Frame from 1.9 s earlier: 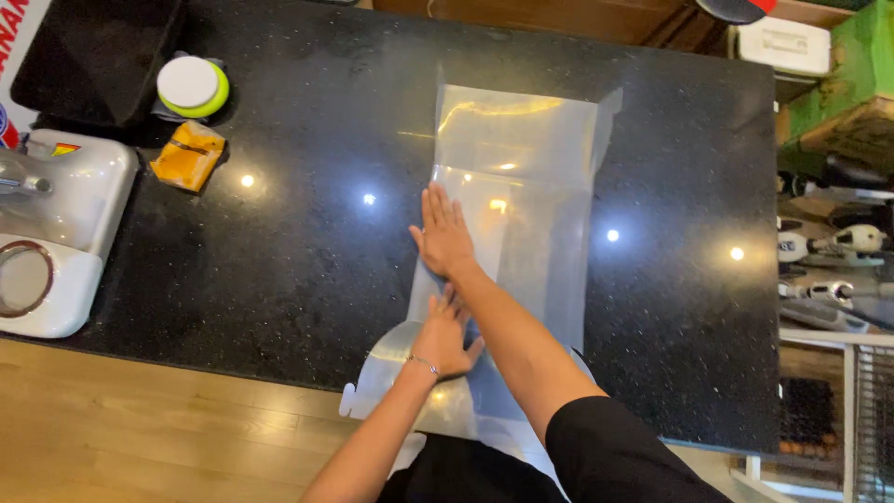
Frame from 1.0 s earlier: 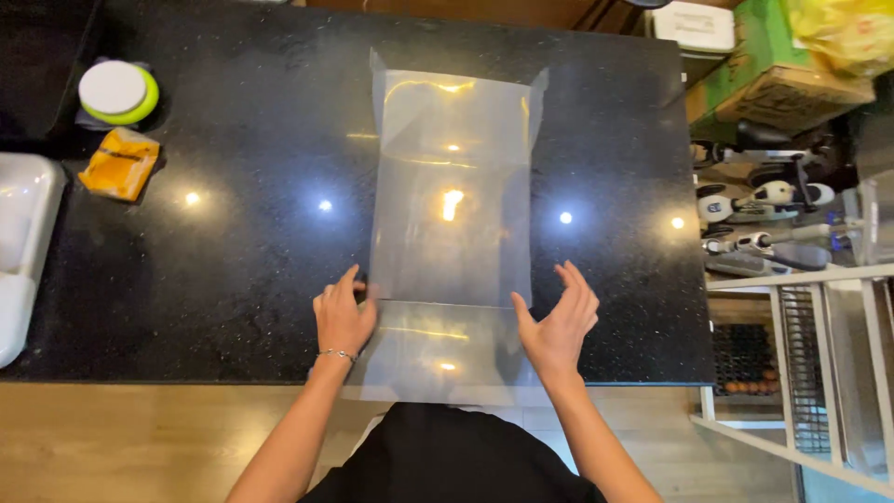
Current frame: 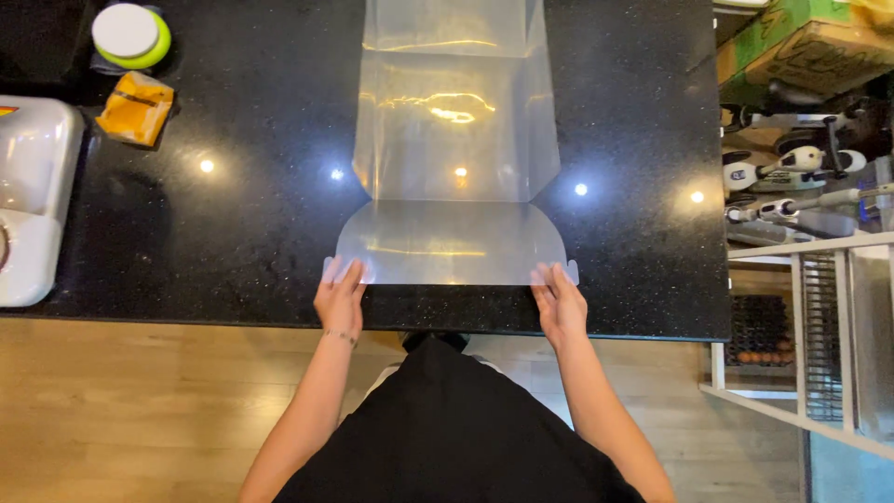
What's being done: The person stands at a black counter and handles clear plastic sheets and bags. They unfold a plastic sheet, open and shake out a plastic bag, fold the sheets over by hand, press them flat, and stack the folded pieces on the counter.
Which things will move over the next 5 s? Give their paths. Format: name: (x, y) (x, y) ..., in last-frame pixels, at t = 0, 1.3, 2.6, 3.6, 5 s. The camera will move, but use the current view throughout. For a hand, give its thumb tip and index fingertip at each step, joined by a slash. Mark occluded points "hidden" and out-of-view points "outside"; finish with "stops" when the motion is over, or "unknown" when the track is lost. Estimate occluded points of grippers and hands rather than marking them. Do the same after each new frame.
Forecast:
clear plastic box sheet with flaps: (453, 133) (446, 121) (440, 135) (432, 155) (428, 158)
left hand: (355, 267)/(341, 256) (414, 245)/(384, 203) (333, 260)/(311, 249) (537, 232)/(526, 228) (511, 224)/(504, 217)
right hand: (557, 269)/(550, 267) (504, 237)/(513, 214) (531, 267)/(534, 263) (543, 213)/(524, 220) (535, 214)/(516, 214)

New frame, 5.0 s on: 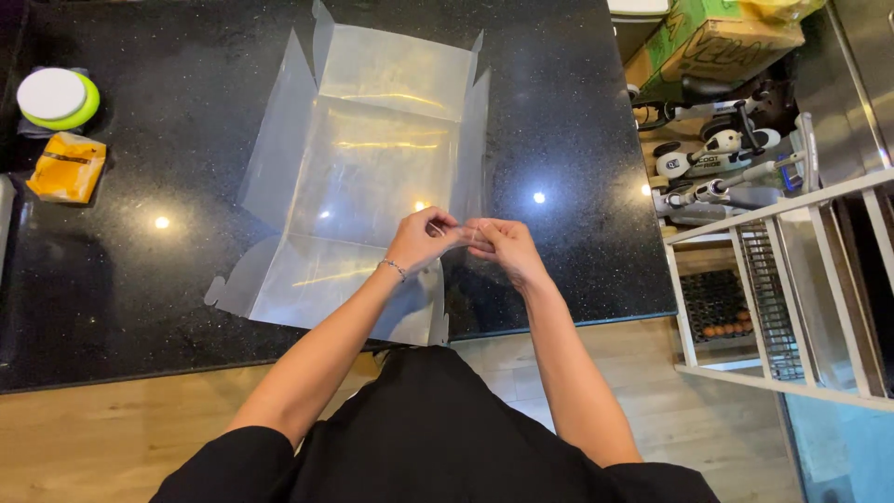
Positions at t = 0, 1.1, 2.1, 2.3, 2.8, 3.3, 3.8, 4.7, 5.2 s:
clear plastic box sheet with flaps: (374, 182) (371, 189) (377, 192) (375, 195) (381, 196) (386, 197) (386, 196) (388, 209) (396, 211)
thin clear protective film: hidden (460, 233) (472, 214) (471, 214) (458, 205) (454, 200) (440, 192) (470, 195) (467, 188)
left hand: (462, 234)/(456, 229) (466, 243)/(458, 233) (462, 245)/(478, 216) (457, 246)/(481, 194) (439, 228)/(450, 231) (430, 210)/(430, 204) (430, 191)/(419, 186) (466, 194)/(469, 189) (457, 184)/(462, 189)
right hand: (484, 222)/(467, 225) (474, 233)/(492, 240) (479, 225)/(495, 226) (485, 232)/(495, 227) (505, 231)/(508, 231) (515, 233)/(516, 240) (513, 245)/(519, 249) (490, 196)/(496, 166) (527, 160)/(517, 146)

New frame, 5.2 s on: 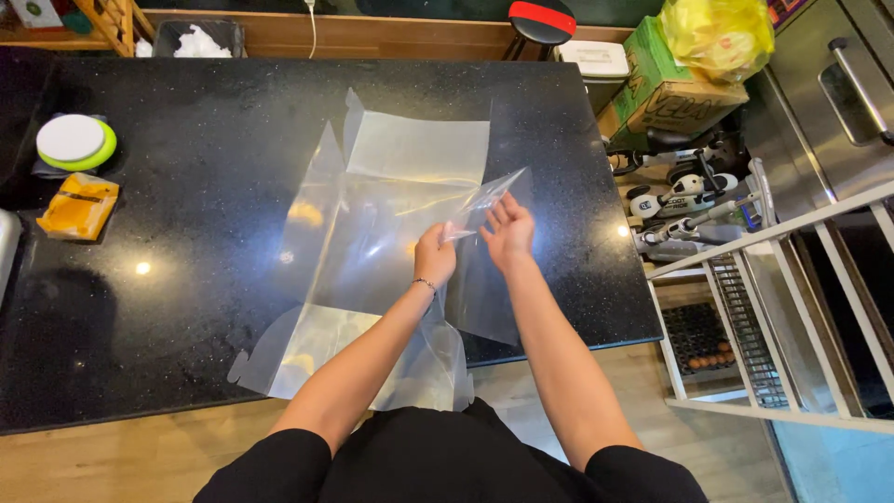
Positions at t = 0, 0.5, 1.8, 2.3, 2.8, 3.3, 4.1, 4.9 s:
clear plastic box sheet with flaps: (391, 251) (394, 251) (397, 254) (397, 253) (416, 253) (418, 252) (407, 255) (402, 270)
thin clear protective film: (458, 231) (448, 238) (428, 249) (415, 263) (420, 270) (417, 268) (406, 273) (407, 269)
left hand: (450, 227)/(454, 231) (434, 237)/(447, 234) (406, 245)/(406, 248) (393, 252)/(390, 263) (394, 256)/(387, 267) (393, 260)/(384, 269) (397, 274)/(392, 267) (398, 218)/(394, 197)
right hand: (513, 204)/(502, 192) (519, 195)/(487, 197) (504, 175)/(498, 166) (514, 178)/(520, 169) (541, 202)/(547, 200) (543, 207)/(545, 207) (497, 189)/(512, 176) (407, 229)/(409, 194)

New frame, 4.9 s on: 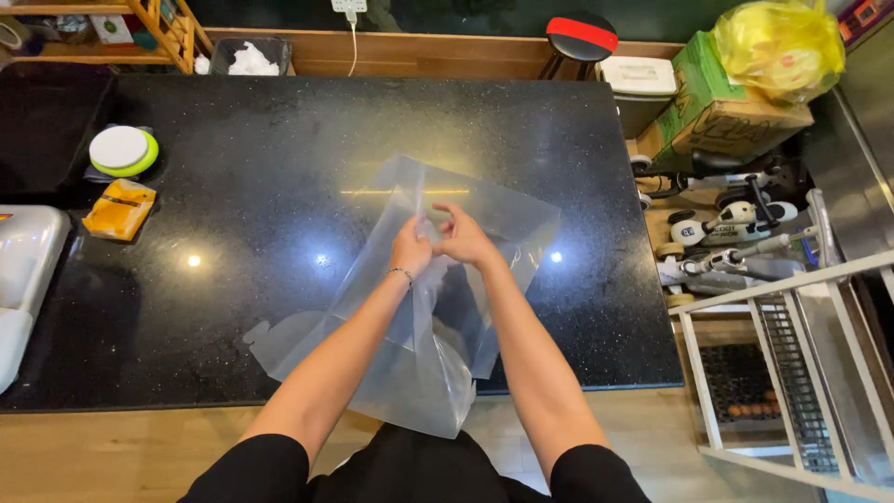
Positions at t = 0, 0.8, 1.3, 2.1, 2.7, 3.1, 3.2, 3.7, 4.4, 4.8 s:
clear plastic box sheet with flaps: (422, 286) (399, 297) (392, 307) (394, 304) (401, 301) (398, 297) (400, 296) (410, 290) (412, 282) (417, 284)
thin clear protective film: (426, 286) (379, 288) (375, 295) (375, 305) (393, 297) (383, 298) (380, 302) (366, 304) (367, 301) (381, 270)
left hand: (422, 235)/(421, 214) (368, 269)/(389, 268) (366, 287)/(381, 289) (377, 254)/(385, 259) (403, 261)/(403, 252) (394, 267)/(398, 260) (392, 267)/(395, 258) (373, 265)/(379, 254) (374, 271)/(373, 253) (380, 223)/(359, 215)
right hand: (428, 247)/(434, 213) (417, 215)/(443, 166) (417, 209)/(418, 186) (401, 280)/(401, 278) (409, 206)/(403, 213) (415, 206)/(418, 202) (415, 206)/(419, 202) (424, 193)/(418, 178) (427, 181)/(441, 185) (387, 239)/(397, 226)

